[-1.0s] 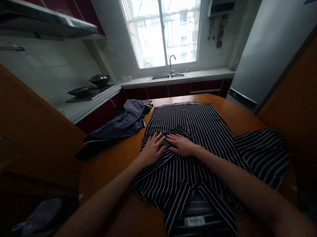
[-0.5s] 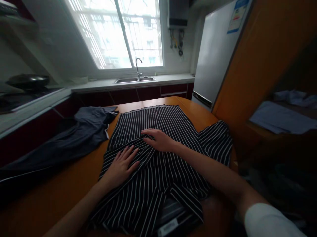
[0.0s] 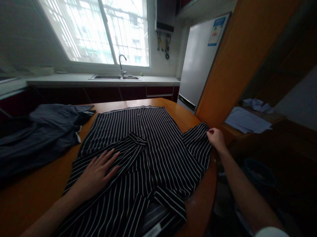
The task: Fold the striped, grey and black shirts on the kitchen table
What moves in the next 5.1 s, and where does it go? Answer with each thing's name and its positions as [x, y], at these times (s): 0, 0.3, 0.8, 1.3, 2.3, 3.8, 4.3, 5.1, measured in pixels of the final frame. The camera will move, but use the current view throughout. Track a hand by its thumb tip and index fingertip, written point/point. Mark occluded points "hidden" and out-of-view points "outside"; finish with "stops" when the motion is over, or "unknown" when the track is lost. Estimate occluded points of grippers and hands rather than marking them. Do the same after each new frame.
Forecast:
left hand: [117, 167]/[119, 153] [117, 166]/[119, 153] [118, 166]/[120, 153] [118, 167]/[120, 153] [152, 134]/[148, 123] [135, 135]/[138, 132] [150, 148]/[152, 138] [149, 146]/[153, 140]
right hand: [207, 132]/[206, 132] [212, 140]/[211, 142] [180, 136]/[179, 139] [192, 140]/[183, 133] [161, 121]/[158, 118] [175, 134]/[174, 132] [174, 131]/[172, 128] [202, 174]/[200, 176]

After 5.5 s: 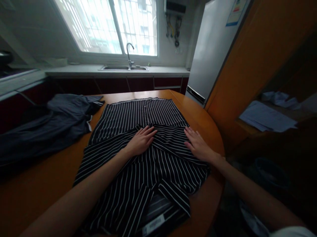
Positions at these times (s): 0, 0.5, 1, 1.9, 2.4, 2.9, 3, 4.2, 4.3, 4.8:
right hand: [186, 141]/[183, 130] [184, 131]/[185, 123] [176, 128]/[182, 121] [190, 114]/[187, 116] [190, 116]/[188, 114] [189, 121]/[188, 118] [188, 121]/[187, 118] [185, 116]/[183, 114] [181, 119]/[179, 115] [173, 128]/[175, 121]

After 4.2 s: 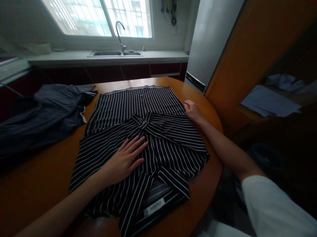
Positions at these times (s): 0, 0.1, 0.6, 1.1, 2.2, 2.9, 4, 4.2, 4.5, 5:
right hand: [183, 104]/[182, 102] [179, 107]/[177, 103] [172, 117]/[173, 110] [181, 134]/[177, 125] [150, 139]/[150, 126] [147, 151]/[145, 136] [148, 146]/[145, 133] [149, 146]/[146, 134] [155, 140]/[146, 131] [176, 207]/[161, 179]

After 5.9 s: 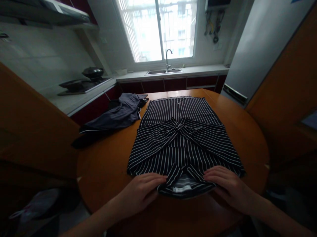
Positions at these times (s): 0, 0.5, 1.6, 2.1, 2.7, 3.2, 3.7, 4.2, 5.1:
left hand: [156, 190]/[169, 182] [162, 152]/[158, 157] [173, 172]/[177, 152] [179, 185]/[186, 160] [164, 183]/[171, 162] [129, 179]/[135, 174] [141, 164]/[140, 170] [158, 167]/[165, 153] [150, 185]/[154, 162]
right hand: [213, 185]/[203, 182] [200, 148]/[196, 145] [191, 171]/[185, 151] unknown

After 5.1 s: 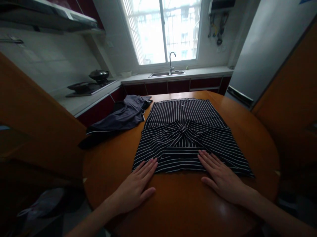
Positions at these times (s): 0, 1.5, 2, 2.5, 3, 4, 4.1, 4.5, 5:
left hand: [155, 188]/[159, 165] [145, 176]/[156, 166] [139, 176]/[155, 166] [185, 157]/[188, 144] [185, 160]/[187, 147] [177, 176]/[180, 151] [170, 177]/[174, 152] [154, 172]/[167, 153] [130, 170]/[148, 162]
right hand: [202, 177]/[198, 156] [246, 175]/[233, 167] [249, 177]/[234, 168] [191, 152]/[183, 140] [188, 154]/[181, 143] [198, 169]/[193, 149] [204, 171]/[199, 150] [225, 169]/[214, 154] [250, 173]/[235, 164]

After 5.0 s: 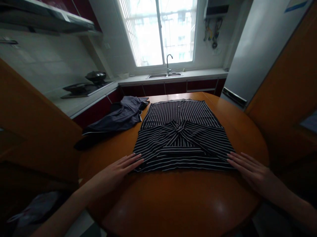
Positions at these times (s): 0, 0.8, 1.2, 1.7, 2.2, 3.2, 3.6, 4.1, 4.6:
black shirt with white stripes: [179, 132] [178, 133] [179, 133] [178, 132] [179, 131] [182, 147] [178, 135] [178, 130] [178, 130]
left hand: [127, 169]/[144, 161] [130, 176]/[142, 176] [133, 172]/[145, 170] [137, 166]/[149, 165] [140, 169]/[145, 167] [128, 173]/[134, 173] [148, 129]/[147, 133] [150, 124]/[148, 127] [150, 125]/[149, 127]
right hand: [242, 169]/[228, 161] [241, 170]/[228, 164] [241, 170]/[229, 165] [241, 169]/[229, 164] [241, 170]/[229, 164] [260, 169]/[248, 165] [217, 122]/[217, 126] [208, 119]/[208, 122] [205, 120]/[205, 121]

